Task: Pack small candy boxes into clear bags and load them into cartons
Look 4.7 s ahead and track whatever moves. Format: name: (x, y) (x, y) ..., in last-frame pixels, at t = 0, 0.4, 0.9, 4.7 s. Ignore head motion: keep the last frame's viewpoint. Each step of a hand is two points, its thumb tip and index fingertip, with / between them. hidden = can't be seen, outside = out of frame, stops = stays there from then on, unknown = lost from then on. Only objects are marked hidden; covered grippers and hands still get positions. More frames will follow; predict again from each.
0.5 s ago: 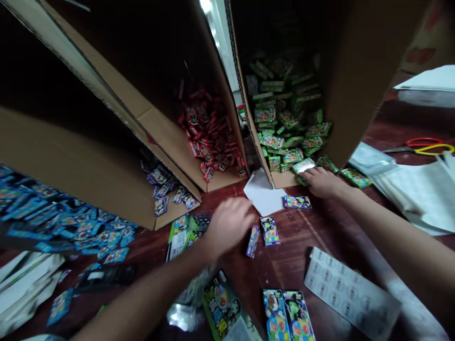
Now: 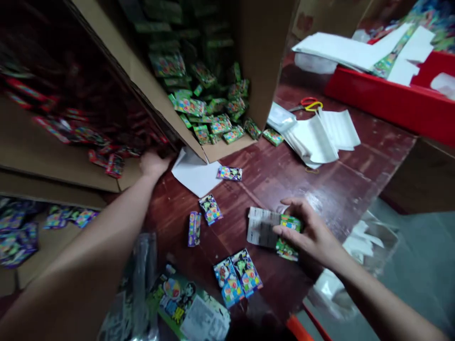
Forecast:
green candy box: (289, 237) (281, 257) (292, 253) (295, 275)
red candy box: hidden hidden (298, 319) (329, 320)
left hand: (176, 153)/(167, 151) (152, 157)/(151, 162) (210, 218)/(212, 225) (255, 340)/(250, 288)
right hand: (276, 227)/(279, 204) (299, 250)/(292, 233) (301, 257)/(294, 232) (338, 324)/(317, 308)

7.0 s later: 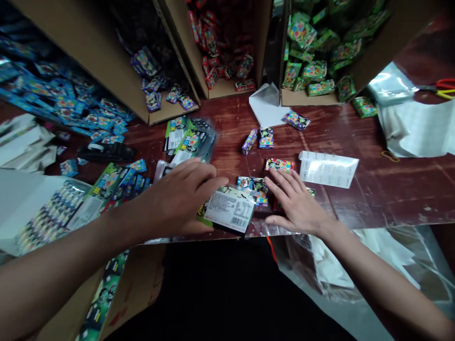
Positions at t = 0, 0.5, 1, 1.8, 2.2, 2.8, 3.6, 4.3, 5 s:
blue candy box: (245, 185) (249, 187) (247, 203) (256, 190) (259, 183) (248, 195) (247, 209) hidden hidden
purple candy box: (260, 190) (261, 192) (263, 203) (271, 195) (274, 189) (262, 201) (258, 208) (254, 207) hidden
clear bag with green printed card: (219, 207) (206, 211) (203, 209) (201, 206) (199, 209) (200, 208) (208, 208) (211, 207) (221, 200)
left hand: (210, 220)/(227, 183) (212, 227)/(205, 198) (209, 226)/(206, 191) (217, 218)/(208, 181) (212, 222)/(210, 189) (211, 224)/(207, 189) (221, 223)/(219, 188) (223, 222)/(224, 189) (229, 215)/(234, 187)
right hand: (264, 221)/(262, 179) (241, 204)/(238, 174) (240, 219)/(229, 189) (244, 200)/(239, 171) (243, 195)/(244, 163) (235, 208)/(236, 177) (237, 221)/(226, 185) (247, 215)/(237, 193) (259, 222)/(267, 173)

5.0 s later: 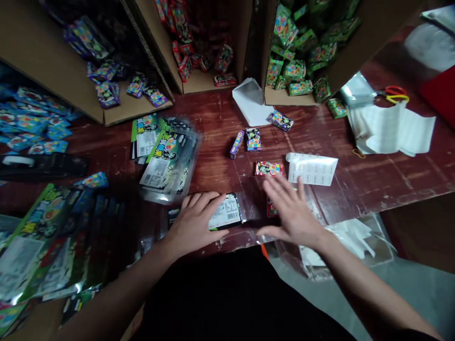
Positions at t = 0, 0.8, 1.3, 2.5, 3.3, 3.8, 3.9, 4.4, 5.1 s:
red candy box: (272, 206) (250, 216) hidden hidden hidden hidden hidden hidden hidden
clear bag with green printed card: (212, 212) (216, 217) (218, 219) (212, 229) (230, 225) (253, 218) (266, 216) (275, 212) (262, 227)
left hand: (223, 229)/(226, 198) (233, 235)/(232, 199) (234, 239)/(236, 202) (199, 199)/(203, 198) (232, 197)/(233, 195) (255, 190)/(252, 188) (269, 189)/(273, 181) (297, 185)/(301, 175) (267, 199)/(268, 195)
right hand: (259, 235)/(264, 183) (253, 240)/(241, 197) (260, 230)/(248, 200) (224, 204)/(227, 197) (250, 197)/(247, 201) (328, 149)/(319, 141) (322, 149)/(312, 141) (323, 161)/(318, 163) (290, 191)/(283, 178)

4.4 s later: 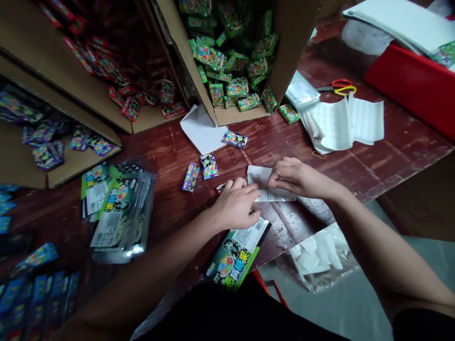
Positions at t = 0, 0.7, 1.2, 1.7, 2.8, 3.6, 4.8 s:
clear bag with green printed card: (238, 250) (221, 278) (208, 296) (160, 244) (146, 325) outside outside
left hand: (258, 213)/(262, 198) (224, 240)/(227, 233) (215, 251)/(218, 244) (117, 249)/(104, 234) (139, 284)/(141, 271) (131, 301)/(134, 288) outside
right hand: (274, 184)/(272, 186) (237, 234)/(236, 213) (230, 249)/(220, 223) (213, 256)/(232, 212) (161, 281)/(173, 228) (151, 295)/(142, 262) outside/(23, 329)

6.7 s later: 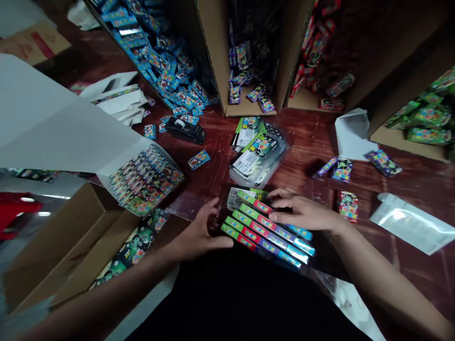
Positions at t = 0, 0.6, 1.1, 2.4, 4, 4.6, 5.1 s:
clear bag with green printed card: (259, 201) (259, 201) (269, 212) (249, 195) (193, 157) (11, 125) (88, 165)
stack of filled candy bags: (266, 235) (266, 237) (267, 234) (249, 213) (201, 180) (23, 160) (91, 177)
display box with white-lined lid: (142, 180) (142, 180) (142, 180) (142, 180) (144, 184) (142, 185) (124, 187)
left hand: (233, 239)/(223, 199) (235, 234)/(254, 216) (243, 244)/(252, 203) (243, 235)/(228, 186) (138, 163)/(133, 164) (144, 180)/(143, 184) (119, 194)/(122, 190)
right hand: (272, 218)/(272, 219) (272, 205)/(268, 192) (293, 230)/(285, 200) (259, 233)/(258, 192) (217, 187)/(191, 148) (101, 175)/(18, 118) (129, 176)/(85, 156)

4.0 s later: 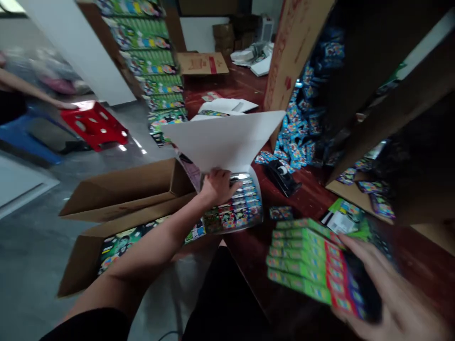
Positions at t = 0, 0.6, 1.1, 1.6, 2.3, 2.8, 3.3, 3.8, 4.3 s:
clear bag with green printed card: (318, 230) (237, 138) (216, 166) (211, 170) hidden hidden hidden hidden hidden
stack of filled candy bags: (321, 266) (227, 168) (215, 180) (210, 184) (224, 184) (225, 184) (225, 184) hidden hidden
left hand: (241, 183)/(232, 178) (241, 205)/(232, 202) (224, 208)/(224, 204) (193, 188)/(185, 173) (206, 189)/(206, 174) unknown
right hand: (333, 288)/(336, 230) (245, 199)/(252, 140) (234, 193)/(222, 161) (223, 202)/(216, 166) (221, 189)/(221, 171) (251, 178)/(250, 164) (257, 175)/(253, 157) (258, 222)/(246, 209) (262, 221)/(248, 213)

